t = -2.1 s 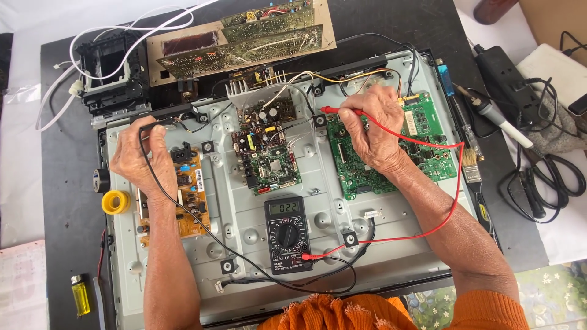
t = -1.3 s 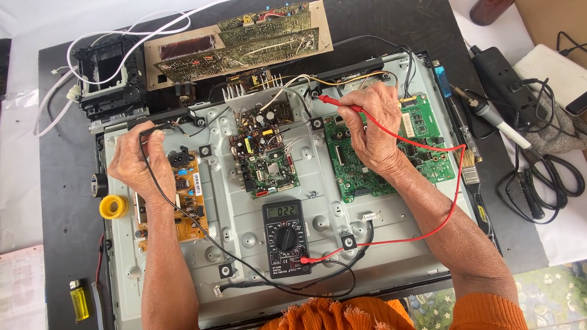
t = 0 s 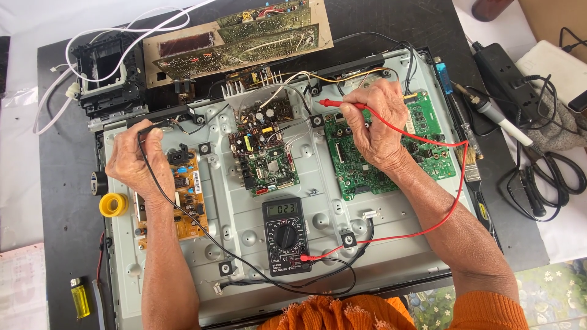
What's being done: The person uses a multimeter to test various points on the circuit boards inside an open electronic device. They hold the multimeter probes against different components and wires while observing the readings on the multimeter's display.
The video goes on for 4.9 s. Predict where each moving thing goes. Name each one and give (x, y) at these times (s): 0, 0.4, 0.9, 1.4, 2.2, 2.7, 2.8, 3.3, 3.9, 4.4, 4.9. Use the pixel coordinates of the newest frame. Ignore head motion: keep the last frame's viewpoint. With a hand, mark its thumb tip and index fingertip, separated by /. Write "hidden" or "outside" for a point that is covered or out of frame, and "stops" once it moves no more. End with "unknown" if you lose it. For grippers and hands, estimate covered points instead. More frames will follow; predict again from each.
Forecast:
red multimeter probe: (334, 104) (333, 105) (336, 97) (352, 95) (353, 80) (349, 81) stops
right hand: (342, 102)/(344, 101) (338, 101)/(341, 102) (342, 97)/(345, 96) (369, 85)/(368, 85) (359, 77)/(360, 76) (350, 81)/(351, 77) (350, 81)/(351, 77) (352, 79)/(352, 78) (351, 80)/(353, 78) (351, 81)/(351, 79) (348, 82)/(348, 80)

